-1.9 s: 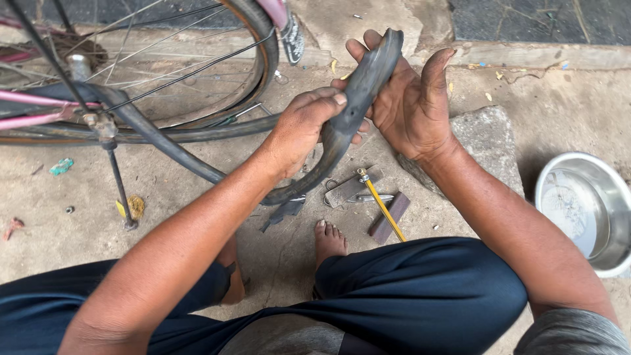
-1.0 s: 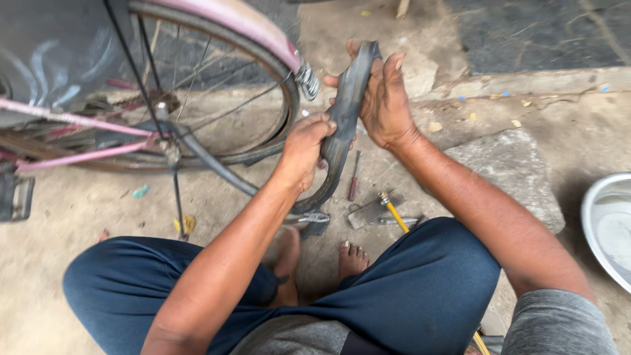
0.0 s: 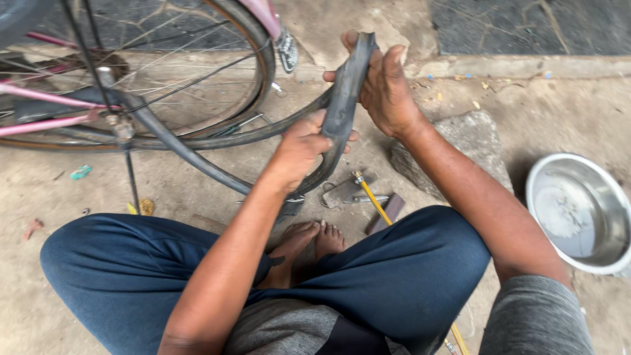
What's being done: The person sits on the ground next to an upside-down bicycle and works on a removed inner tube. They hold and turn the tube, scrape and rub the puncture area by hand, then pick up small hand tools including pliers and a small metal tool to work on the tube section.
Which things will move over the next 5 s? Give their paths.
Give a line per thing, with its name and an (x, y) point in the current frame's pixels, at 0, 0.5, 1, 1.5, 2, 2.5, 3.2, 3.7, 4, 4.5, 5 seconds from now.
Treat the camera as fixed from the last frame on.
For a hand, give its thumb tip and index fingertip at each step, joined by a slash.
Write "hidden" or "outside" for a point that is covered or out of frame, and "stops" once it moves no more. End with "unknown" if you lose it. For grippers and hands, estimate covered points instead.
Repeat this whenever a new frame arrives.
black rubber inner tube: (337, 128) (331, 141) (349, 153) (341, 141) (336, 137) (272, 171) (220, 134) (101, 31) (108, 17) outside outside
flat rectangular metal file: (347, 190) (347, 190) (347, 190) (347, 190) (347, 190) (347, 190) (388, 173) (424, 158) (497, 117) (406, 148) (175, 93)
left hand: (332, 141)/(350, 118) (329, 120)/(337, 128) (350, 148)/(356, 151) (356, 163)/(329, 128) (343, 146)/(338, 135) (271, 166)/(276, 157) (222, 161)/(194, 106) (126, 44)/outside (135, 25)/(11, 5) (136, 5)/outside (157, 13)/outside
right hand: (405, 55)/(352, 35) (398, 75)/(352, 64) (353, 119)/(349, 119) (352, 121)/(348, 115) (348, 124)/(343, 122) (371, 185)/(365, 177) (330, 198)/(328, 177) (430, 113)/(409, 135) (473, 109)/(451, 121) (395, 139)/(402, 137) (240, 105)/(194, 86)

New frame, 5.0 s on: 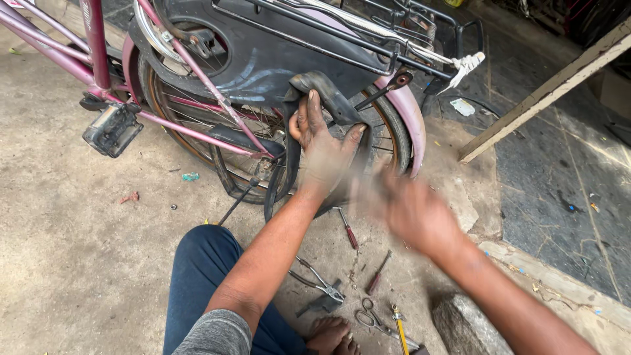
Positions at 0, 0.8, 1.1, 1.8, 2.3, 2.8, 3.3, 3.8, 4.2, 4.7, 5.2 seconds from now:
black rubber inner tube: (342, 110) (348, 117) (349, 117) (341, 140) (375, 247) (373, 293) (366, 290) (364, 295) (360, 296) (363, 286) (362, 290)
flat rectangular metal file: (347, 182) (266, 296) (268, 299) (320, 268) (387, 281) (394, 265) stops
left hand: (362, 133)/(312, 97) (367, 131)/(319, 96) (368, 131)/(320, 98) (348, 163)/(315, 118) (376, 261)/(376, 229) (366, 313)/(368, 278) (361, 303)/(359, 280) (356, 305)/(359, 287) (354, 309)/(354, 289) (359, 298)/(360, 294) (361, 297)/(362, 295)
right hand: (387, 214)/(368, 188) (389, 214)/(386, 201) (357, 277)/(338, 265) (387, 314)/(350, 273) (377, 285)/(387, 285) (389, 284)/(390, 275) (378, 283)/(380, 281) (369, 286)/(373, 284) (364, 288)/(366, 286) (371, 284)/(376, 278) (370, 281)/(367, 280)

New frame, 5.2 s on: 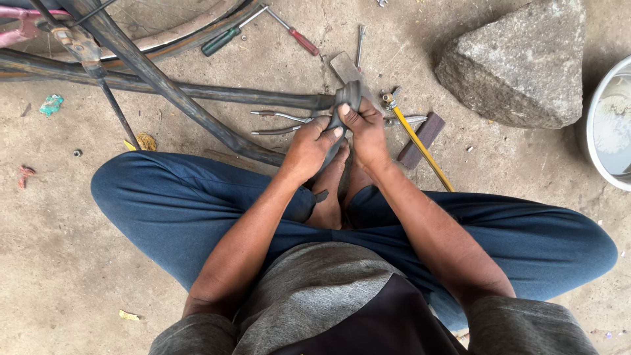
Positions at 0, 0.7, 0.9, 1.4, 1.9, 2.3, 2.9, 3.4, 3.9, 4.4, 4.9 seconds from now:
black rubber inner tube: (336, 118) (328, 118) (333, 118) (337, 119) (326, 113) (330, 119) (327, 120) (324, 120) (322, 116) (318, 128) (326, 124)
left hand: (339, 127)/(340, 122) (323, 121)/(327, 122) (328, 125)/(326, 130) (329, 129)/(333, 129) (320, 121)/(322, 124) (324, 127)/(328, 130) (320, 121)/(319, 128) (319, 124)/(319, 104) (314, 117)/(310, 106) (311, 115)/(302, 102) (316, 120)/(315, 129)
right hand: (340, 103)/(338, 103) (336, 106)/(336, 103) (340, 101)/(338, 104) (347, 99)/(338, 99) (340, 106)/(350, 101) (319, 140)/(324, 108) (317, 137)/(316, 110) (317, 136)/(312, 116) (314, 135)/(313, 101) (303, 153)/(315, 98) (309, 140)/(326, 114)

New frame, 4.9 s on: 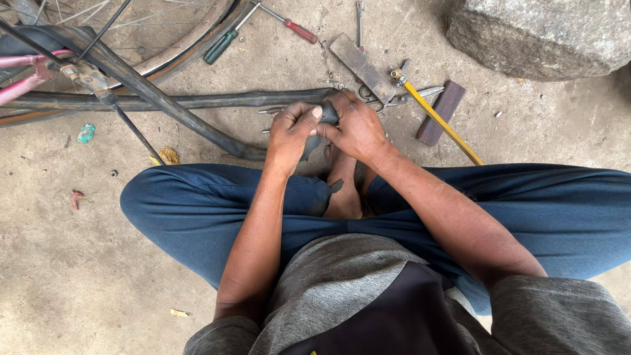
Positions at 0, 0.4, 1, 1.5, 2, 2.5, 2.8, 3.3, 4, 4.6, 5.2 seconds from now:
left hand: (318, 111)/(319, 120) (320, 111)/(321, 120) (314, 103)/(299, 104) (323, 106)/(327, 106) (324, 102)/(327, 114) (312, 100)/(320, 100) (312, 105)/(317, 116) (314, 107)/(324, 111) (341, 124)/(339, 125) (331, 118)/(334, 119) (319, 112)/(328, 118)
right hand: (313, 132)/(327, 104) (309, 137)/(313, 103) (310, 127)/(317, 107) (316, 134)/(311, 113) (317, 131)/(315, 113) (322, 130)/(322, 108) (313, 129)/(318, 90) (324, 109)/(321, 104) (336, 94)/(334, 104) (330, 100)/(353, 91) (316, 138)/(319, 115)

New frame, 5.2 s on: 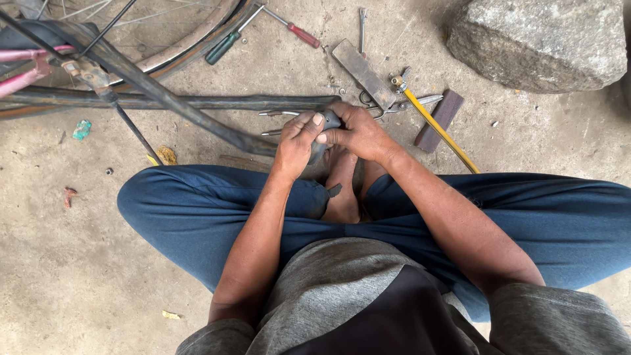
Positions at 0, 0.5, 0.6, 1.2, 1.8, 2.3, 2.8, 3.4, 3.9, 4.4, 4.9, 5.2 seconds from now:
black rubber inner tube: (330, 120) (327, 113) (325, 112) (327, 117) (321, 119) (331, 119) (330, 116) (333, 116) (329, 117) (332, 120) (343, 123) (336, 116)
left hand: (320, 117)/(329, 122) (314, 112)/(315, 113) (313, 112)/(314, 111) (321, 117)/(322, 120) (311, 113)/(311, 120) (334, 136)/(316, 118) (333, 127)/(323, 120) (332, 129)/(331, 120) (332, 127)/(328, 121) (328, 124)/(333, 123) (340, 130)/(338, 133) (330, 124)/(332, 126)
right hand: (317, 142)/(320, 119) (316, 128)/(319, 105) (312, 133)/(322, 98) (316, 144)/(327, 95) (350, 92)/(351, 91) (337, 102)/(336, 100) (332, 108)/(329, 103) (334, 106)/(338, 110) (335, 104)/(334, 110) (333, 105)/(342, 108) (343, 94)/(336, 104) (341, 93)/(344, 105)

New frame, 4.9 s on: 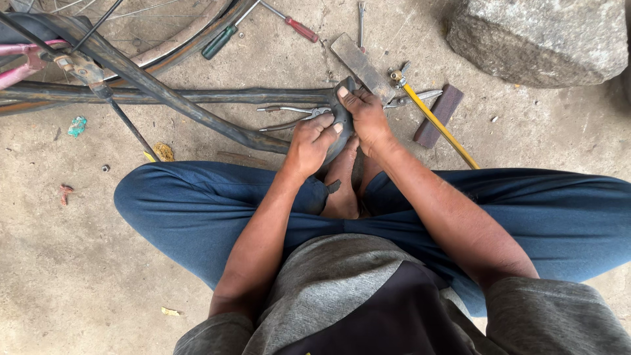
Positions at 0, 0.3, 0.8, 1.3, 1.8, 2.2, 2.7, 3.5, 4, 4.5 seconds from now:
black rubber inner tube: (342, 118) (335, 112) (325, 114) (330, 116) (327, 106) (323, 110) (333, 113) (326, 101) (327, 109) (329, 111)
left hand: (339, 126)/(337, 129) (329, 120)/(331, 122) (321, 121)/(322, 124) (324, 125)/(327, 127) (324, 116)/(324, 114) (317, 110)/(318, 115) (327, 120)/(331, 119) (318, 111)/(321, 117) (320, 117)/(324, 116) (324, 108)/(321, 120)
right hand: (342, 90)/(335, 99) (340, 88)/(343, 100) (321, 146)/(323, 97) (324, 139)/(328, 113) (324, 122)/(334, 86) (330, 100)/(328, 103) (337, 90)/(329, 98) (315, 109)/(358, 70) (317, 132)/(324, 115) (318, 127)/(327, 118)

